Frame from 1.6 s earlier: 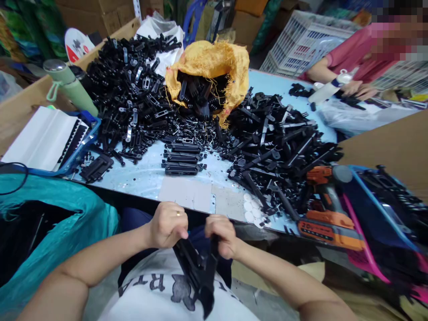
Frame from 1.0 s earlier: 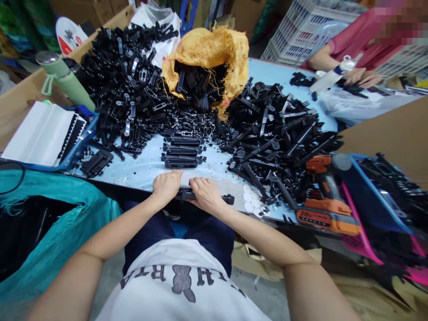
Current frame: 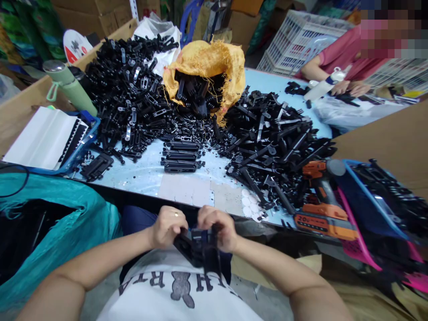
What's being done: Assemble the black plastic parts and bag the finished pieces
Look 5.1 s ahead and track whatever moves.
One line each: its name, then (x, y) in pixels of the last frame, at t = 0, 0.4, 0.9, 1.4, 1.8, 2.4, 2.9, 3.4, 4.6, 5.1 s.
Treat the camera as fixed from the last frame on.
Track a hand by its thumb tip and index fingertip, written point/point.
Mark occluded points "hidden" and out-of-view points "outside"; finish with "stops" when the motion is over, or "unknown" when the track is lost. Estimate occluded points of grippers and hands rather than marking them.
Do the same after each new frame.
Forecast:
black folding plastic assembly: (199, 248) (181, 191) (179, 179) (179, 180) (176, 164) (174, 168) stops
bunch of assembled black plastic pieces: (182, 156) (180, 158) (180, 148) (179, 153) (175, 145) (178, 148) stops
black plastic channel housing: hidden hidden hidden hidden hidden (202, 108) (205, 178) (209, 177) (201, 185) (195, 192)
short black plastic link: hidden hidden hidden hidden hidden (158, 138) (181, 185) (185, 185) (195, 178) hidden
left hand: (178, 237)/(188, 239) (189, 204)/(191, 190) (183, 188)/(187, 178) (186, 190)/(184, 168) (184, 173)/(183, 154) (161, 138)/(155, 138) (174, 184)/(173, 182) (185, 187)/(188, 180) (193, 180)/(197, 169) (181, 183)/(182, 173)
right hand: (205, 235)/(188, 233) (173, 173)/(174, 159) (178, 147)/(182, 135) (177, 153)/(177, 142) (174, 139)/(176, 133) (202, 116)/(205, 109) (220, 182)/(215, 171) (205, 179)/(204, 169) (203, 182)/(200, 167) (201, 171)/(198, 162)

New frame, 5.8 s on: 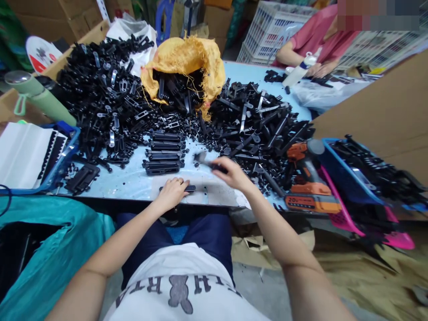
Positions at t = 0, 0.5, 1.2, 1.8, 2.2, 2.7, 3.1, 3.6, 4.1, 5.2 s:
orange cordless drill: (311, 174) (311, 174) (311, 174) (311, 174) (311, 174) (311, 174) (311, 174) (311, 174) (311, 174) (358, 167)
black plastic channel housing: (183, 188) (182, 193) (188, 188) (183, 189) (184, 188) (183, 188) (191, 191) (194, 242) (187, 206) hidden
short black plastic link: hidden hidden (189, 194) (172, 199) (172, 198) (174, 201) hidden hidden hidden hidden
long black plastic arm: (211, 164) (201, 198) (211, 194) (211, 194) (211, 194) (202, 194) (216, 192) (213, 247) hidden hidden
left hand: (186, 192)/(188, 184) (196, 204)/(193, 187) (199, 164)/(200, 165) (159, 187)/(163, 190) (169, 187)/(170, 184) (175, 193)/(176, 183) (197, 201)/(196, 190) (180, 220)/(184, 225) (182, 229)/(187, 190) (183, 149)/(171, 138)
right hand: (214, 170)/(210, 162) (205, 201)/(208, 197) (209, 165)/(207, 164) (202, 164)/(201, 162) (204, 167)/(202, 167) (198, 187)/(198, 191) (202, 201)/(197, 188) (216, 237)/(205, 229) (188, 174)/(189, 157) (322, 147)/(332, 141)

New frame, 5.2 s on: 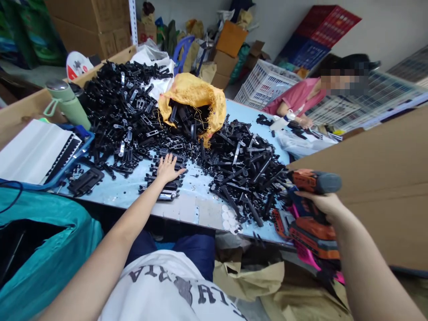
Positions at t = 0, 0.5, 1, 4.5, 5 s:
orange cordless drill: (316, 212) (191, 147) (184, 144) (208, 169) (205, 178)
left hand: (185, 169)/(176, 157) (191, 178)/(181, 161) (191, 179)/(183, 162) (180, 192)/(173, 177) (174, 204)/(171, 185)
right hand: (293, 192)/(300, 189) (179, 152)/(183, 150) (172, 153)/(177, 151) (196, 178)/(196, 175) (193, 189)/(195, 187)

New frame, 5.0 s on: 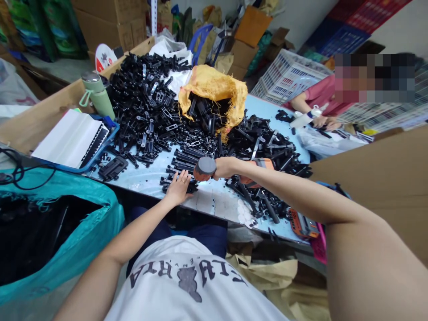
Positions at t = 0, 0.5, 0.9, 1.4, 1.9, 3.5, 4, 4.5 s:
orange cordless drill: (229, 170) (222, 179) (246, 202) (310, 218) (313, 207) hidden hidden hidden
bunch of assembled black plastic pieces: (184, 171) (184, 171) (184, 171) (184, 171) (184, 171) (98, 196) (10, 235) (15, 242)
left hand: (193, 194)/(191, 176) (192, 195)/(194, 179) (195, 193)/(195, 183) (197, 191)/(194, 188) (174, 187)/(172, 184) (84, 186)/(92, 179) outside (9, 180)/outside
right hand: (216, 181)/(216, 179) (213, 190)/(212, 188) (239, 208)/(235, 197) (301, 202)/(301, 203) (309, 186)/(319, 191) (114, 185)/(118, 164) (15, 201)/(43, 177) (72, 190)/(70, 182)

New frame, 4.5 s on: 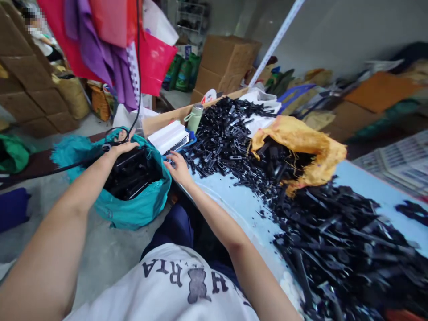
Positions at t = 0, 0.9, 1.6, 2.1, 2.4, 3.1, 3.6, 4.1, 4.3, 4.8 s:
short black plastic link: hidden (220, 146) (236, 221) (235, 214) (237, 213) (251, 211) hidden hidden hidden hidden
black plastic channel housing: hidden hidden (285, 170) (266, 224) (249, 225) (254, 216) (239, 232) (233, 220) stops
long black plastic arm: hidden hidden hidden hidden hidden hidden (306, 267) (250, 247) (252, 244) (255, 240)
left hand: (139, 144)/(132, 139) (226, 152)/(222, 148) (234, 217)/(235, 220) (234, 216)/(237, 214) (237, 215)/(241, 213) (254, 212)/(258, 207) (236, 223)/(245, 228) (246, 240)/(250, 232) (244, 246)/(250, 228) (246, 242)/(246, 228)
right hand: (165, 163)/(165, 158) (246, 244)/(246, 237) (286, 174)/(290, 170) (272, 233)/(270, 223) (250, 232)/(254, 223) (252, 220)/(256, 208) (305, 271)/(310, 272) (250, 252)/(253, 252) (253, 248)/(255, 249) (257, 244)/(260, 246)

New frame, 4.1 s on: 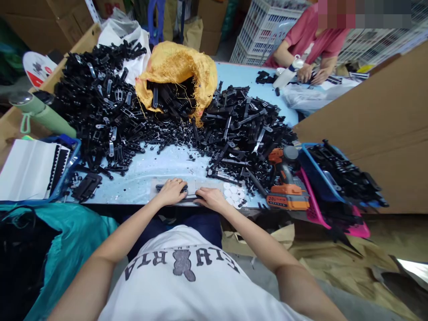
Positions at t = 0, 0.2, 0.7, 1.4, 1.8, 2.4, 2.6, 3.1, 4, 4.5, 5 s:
black plastic channel housing: (173, 188) (171, 190) (170, 190) (184, 185) (180, 186) (182, 186) (185, 187) (185, 186) (181, 192) (188, 188) (186, 186)
long black plastic arm: (193, 196) (192, 194) (190, 191) (204, 191) (204, 191) (199, 192) (197, 189) (204, 189) (209, 197) (203, 191) (195, 188)
left hand: (187, 195)/(187, 185) (188, 201)/(185, 183) (188, 198)/(183, 186) (182, 164)/(183, 163) (163, 181)/(164, 180) (169, 184)/(170, 179) (188, 194)/(186, 181) (191, 195)/(190, 185) (173, 195)/(168, 197) (185, 185)/(183, 185) (182, 178)/(176, 183)
right hand: (195, 201)/(198, 196) (193, 198)/(197, 194) (192, 194)/(197, 191) (203, 156)/(202, 154) (201, 158)/(199, 156) (197, 183)/(194, 185) (195, 185)/(193, 184) (196, 194)/(192, 185) (167, 190)/(163, 183) (199, 194)/(209, 192) (187, 190)/(191, 182)

